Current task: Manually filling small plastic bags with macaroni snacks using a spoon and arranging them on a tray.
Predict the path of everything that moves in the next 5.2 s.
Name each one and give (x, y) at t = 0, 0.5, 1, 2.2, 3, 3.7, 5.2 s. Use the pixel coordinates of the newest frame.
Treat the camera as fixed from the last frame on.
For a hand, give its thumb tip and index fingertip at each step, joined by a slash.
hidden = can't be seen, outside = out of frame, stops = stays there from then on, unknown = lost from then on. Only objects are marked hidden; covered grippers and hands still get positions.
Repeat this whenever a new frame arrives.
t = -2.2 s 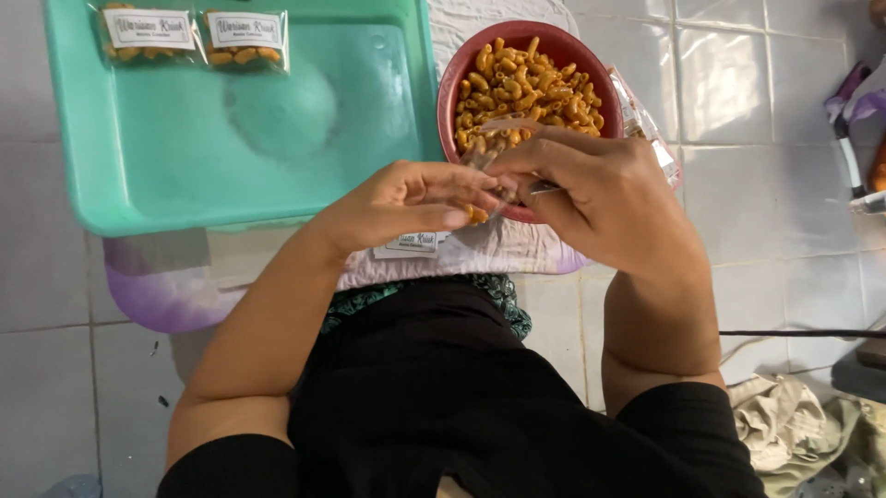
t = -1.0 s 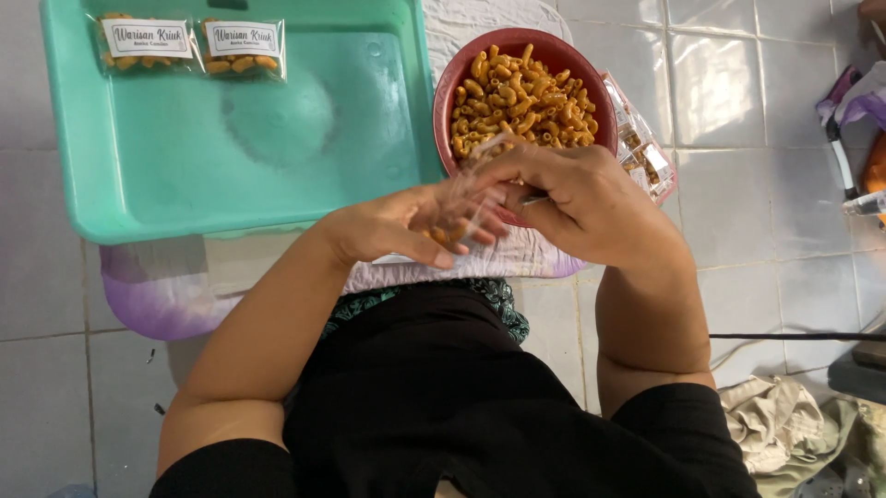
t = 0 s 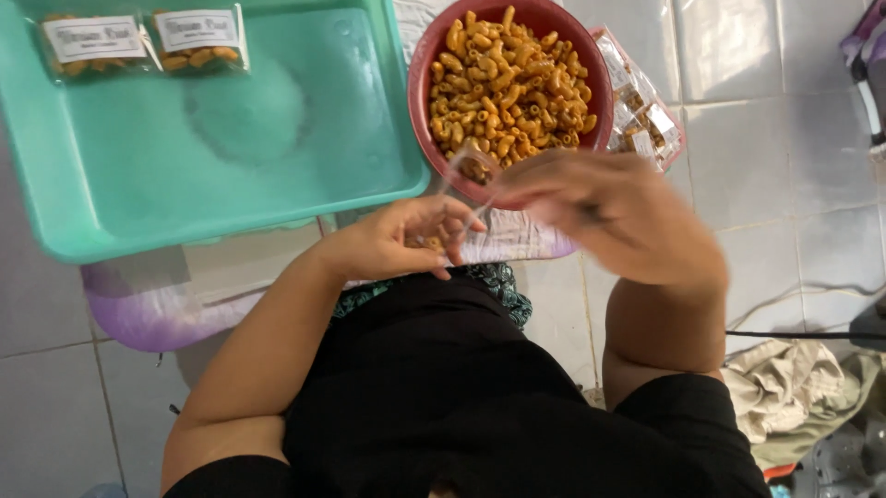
small clear plastic bag with macaroni: (454, 208) (406, 213) (411, 217) (427, 223) (443, 234) (456, 227) (403, 194)
metal spoon: (587, 210) (655, 171) (600, 197) (614, 191) (540, 233) (534, 232) (601, 173)
left hand: (444, 266)/(478, 228) (404, 278)/(437, 224) (408, 284)/(437, 231) (419, 286)/(449, 234) (424, 293)/(462, 252) (439, 272)/(475, 229) (424, 257)/(447, 212)
right hand: (538, 211)/(516, 206) (716, 145)/(697, 158) (651, 167)/(642, 182) (706, 177)/(665, 190) (568, 250)/(552, 241) (554, 254)/(521, 219) (671, 165)/(645, 163)

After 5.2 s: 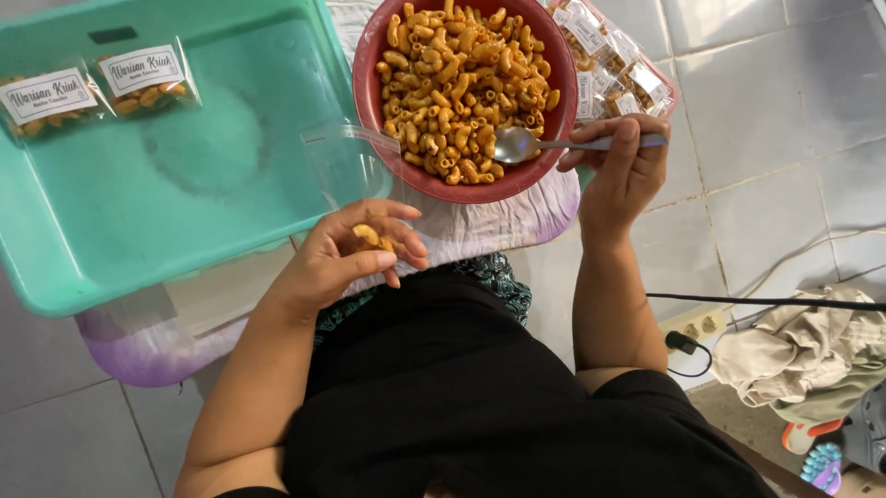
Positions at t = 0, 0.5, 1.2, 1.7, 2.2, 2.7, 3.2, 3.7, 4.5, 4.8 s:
small clear plastic bag with macaroni: (360, 196) (372, 192) (407, 218) (414, 226) (408, 218) (389, 201) (385, 188) (389, 192) (364, 224) (364, 226)
metal spoon: (570, 144) (565, 138) (593, 152) (493, 210) (581, 147) (526, 192) (480, 230) (438, 204) (412, 201) (410, 200)
left hand: (391, 258)/(411, 209) (400, 254)/(415, 207) (405, 274)/(432, 232) (402, 279)/(434, 242) (392, 270)/(427, 226) (376, 237)/(394, 175) (383, 242)/(380, 178) (388, 241)/(402, 209) (389, 231)/(405, 220) (385, 226)/(404, 213)
right hand: (642, 126)/(617, 127) (641, 126)/(618, 126) (710, 126)/(675, 123) (536, 234)/(520, 209) (743, 202)/(702, 144) (417, 236)/(418, 194) (408, 206)/(405, 202) (385, 198)/(358, 193) (379, 206)/(353, 199) (382, 206)/(363, 200)

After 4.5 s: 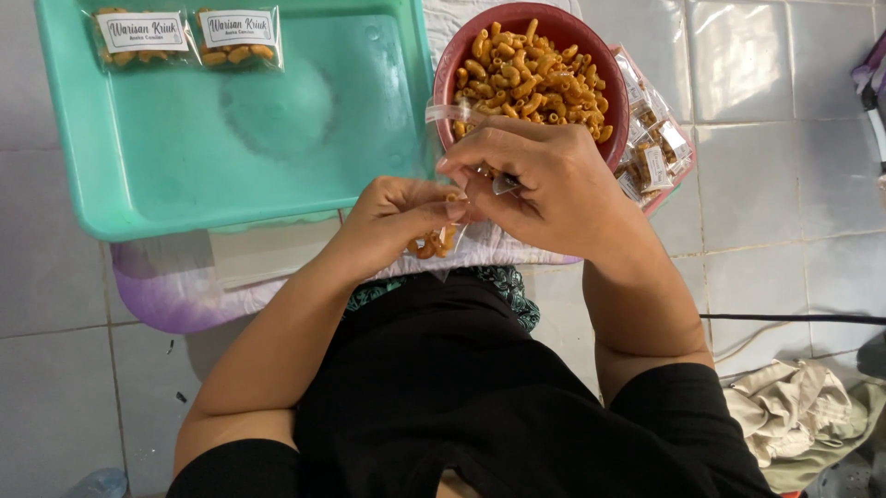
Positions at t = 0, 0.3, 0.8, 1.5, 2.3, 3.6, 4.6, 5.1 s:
small clear plastic bag with macaroni: (443, 201) (443, 202) (453, 206) (440, 197) (423, 208) (455, 242) (452, 239) (450, 230)
metal spoon: (504, 183) (500, 183) (509, 184) (621, 172) (604, 179) (615, 198) (568, 217) (545, 189)
left hand: (457, 214)/(470, 209) (456, 208)/(471, 201) (437, 251)/(489, 215) (438, 263)/(467, 227) (431, 272)/(456, 228) (436, 294)/(473, 263) (441, 290)/(475, 261) (452, 280)/(476, 257)
right hand: (470, 184)/(454, 171) (471, 184)/(460, 174) (476, 193)/(460, 181) (639, 139)/(616, 159) (664, 166)/(635, 184) (698, 169)/(658, 190) (603, 235)/(592, 223) (601, 172)/(576, 175)

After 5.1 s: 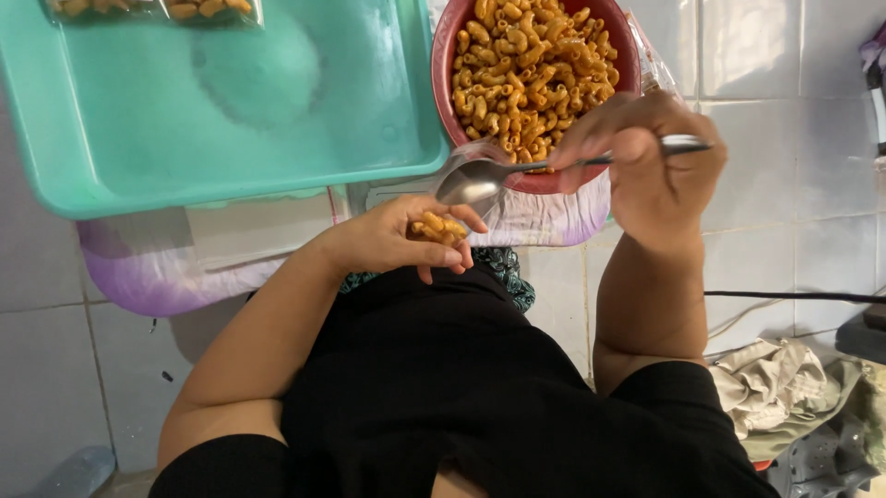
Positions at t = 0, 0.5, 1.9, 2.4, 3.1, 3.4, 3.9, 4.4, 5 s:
small clear plastic bag with macaroni: (451, 205) (424, 185) (425, 190) (429, 194) (450, 219) (458, 220) (461, 205) (450, 214) (402, 192)
metal spoon: (561, 163) (672, 158) (614, 158) (612, 153) (626, 192) (555, 224) (613, 195) (661, 173) (616, 192)
left hand: (452, 258)/(478, 234) (425, 233)/(462, 215) (429, 246)/(459, 215) (434, 249)/(459, 218) (438, 271)/(472, 241) (439, 272)/(473, 240) (454, 259)/(482, 225) (445, 272)/(469, 229) (419, 250)/(446, 207)
right hand: (627, 145)/(595, 148) (778, 144)/(758, 143) (681, 159)/(652, 165) (695, 159)/(664, 162) (731, 191)/(692, 190) (617, 276)/(600, 247) (700, 238)/(664, 210) (772, 183)/(723, 162) (696, 178)/(664, 185)

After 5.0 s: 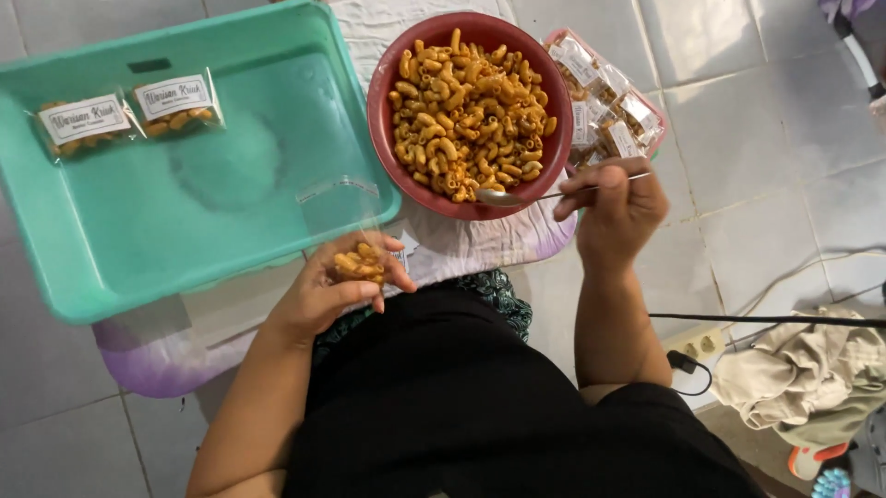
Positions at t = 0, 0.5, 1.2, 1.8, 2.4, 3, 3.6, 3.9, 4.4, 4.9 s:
small clear plastic bag with macaroni: (349, 235) (356, 231) (361, 234) (367, 231) (371, 227) (379, 224) (400, 219) (406, 229) (405, 223) (428, 232)
metal spoon: (556, 194) (577, 160) (568, 163) (561, 155) (549, 150) (549, 152) (582, 150) (552, 171) (532, 196) (501, 236)
left hand: (374, 287)/(396, 240) (380, 281)/(401, 236) (384, 284)/(405, 239) (385, 281)/(407, 236) (389, 281)/(410, 235) (394, 276)/(414, 230) (406, 273)/(422, 226) (407, 282)/(430, 239) (415, 276)/(429, 227) (430, 285)/(447, 236)
right hand: (624, 166)/(603, 177) (665, 141)/(641, 153) (645, 151)/(609, 156) (632, 144)/(598, 147) (615, 136)/(592, 139) (621, 139)/(603, 136) (690, 137)/(658, 130) (656, 153)/(625, 145) (636, 251)/(589, 221) (567, 295)/(530, 268)

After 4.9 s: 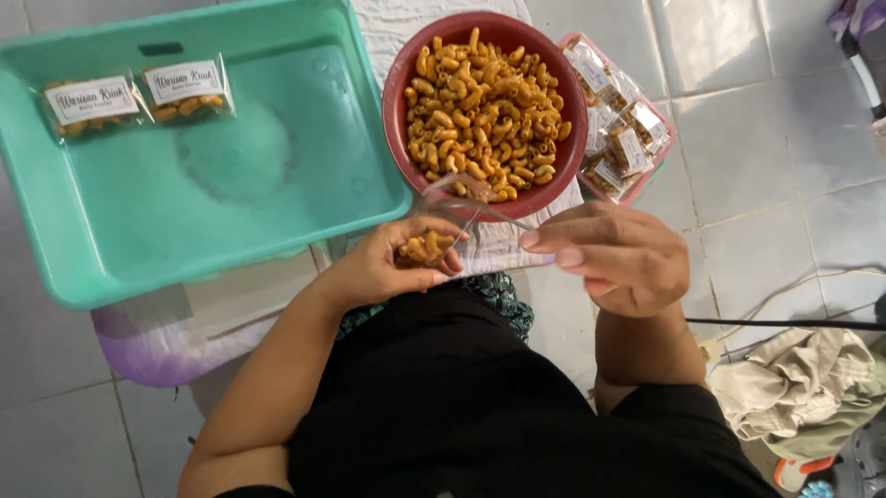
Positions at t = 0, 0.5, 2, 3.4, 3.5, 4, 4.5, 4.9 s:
small clear plastic bag with macaroni: (440, 228) (397, 218) (402, 218) (428, 229) (431, 228) (405, 189) (380, 179) (380, 177)
metal spoon: (523, 228) (593, 175) (548, 172) (554, 196) (526, 215) (638, 126) (599, 150) (563, 155)
left hand: (440, 281)/(459, 232) (416, 262)/(437, 230) (421, 264)/(441, 223) (431, 284)/(456, 240) (433, 284)/(456, 240) (384, 212)/(448, 188) (401, 218)/(440, 162) (412, 243)/(419, 136)
right hand: (586, 288)/(550, 260) (676, 153)/(650, 144) (617, 170)/(593, 166) (624, 200)/(604, 183) (572, 238)/(555, 225) (792, 158)/(762, 117) (680, 152)/(656, 138) (628, 161)/(622, 157)

